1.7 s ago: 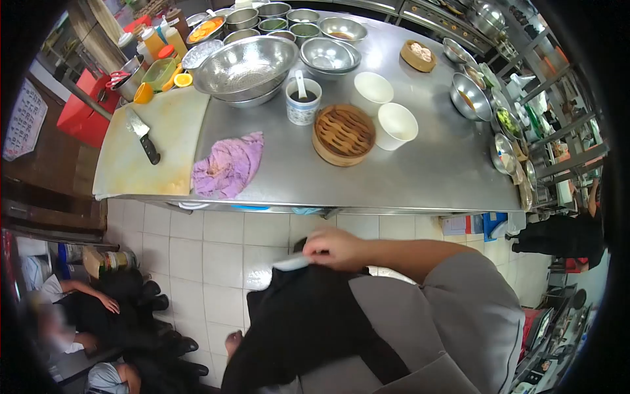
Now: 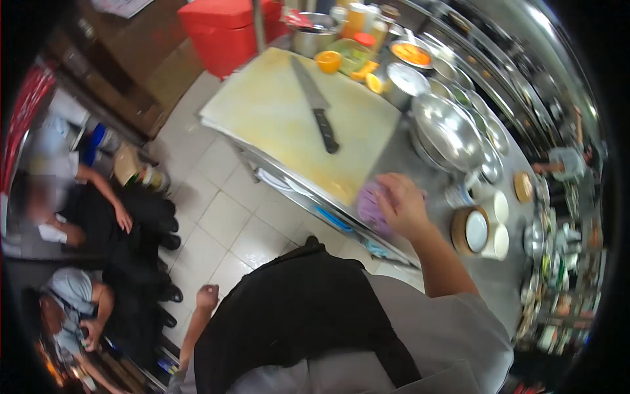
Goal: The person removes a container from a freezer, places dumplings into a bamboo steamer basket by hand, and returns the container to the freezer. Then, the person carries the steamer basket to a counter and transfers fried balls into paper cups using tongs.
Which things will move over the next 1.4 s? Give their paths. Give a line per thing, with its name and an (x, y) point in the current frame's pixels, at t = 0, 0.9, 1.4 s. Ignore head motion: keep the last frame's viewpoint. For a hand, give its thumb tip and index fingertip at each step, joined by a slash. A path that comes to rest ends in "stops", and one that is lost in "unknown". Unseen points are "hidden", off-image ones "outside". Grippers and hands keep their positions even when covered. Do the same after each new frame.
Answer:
left hand: (216, 288)/(214, 289) (137, 217)/(137, 219) (164, 50)/(167, 55)
right hand: (381, 194)/(384, 180) (239, 87)/(245, 80) (250, 75)/(256, 69)

